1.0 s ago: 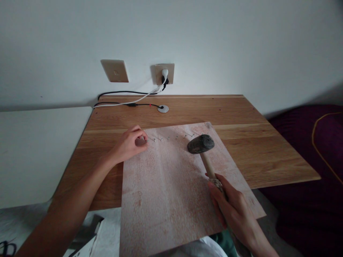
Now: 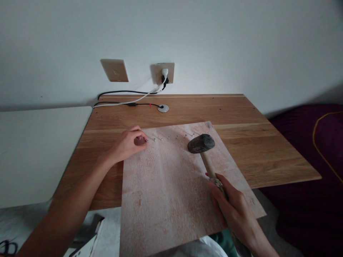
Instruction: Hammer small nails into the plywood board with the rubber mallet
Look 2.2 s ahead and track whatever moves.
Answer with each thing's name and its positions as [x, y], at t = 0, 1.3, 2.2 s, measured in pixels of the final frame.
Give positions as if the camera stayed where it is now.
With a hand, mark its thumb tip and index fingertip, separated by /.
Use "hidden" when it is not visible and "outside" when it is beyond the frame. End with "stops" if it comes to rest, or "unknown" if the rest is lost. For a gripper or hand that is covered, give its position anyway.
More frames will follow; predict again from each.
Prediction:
rubber mallet with wooden handle: [206, 160] [160, 150] [160, 148]
right hand: [209, 183]/[205, 179] [164, 171]/[165, 165] [164, 169]/[165, 164]

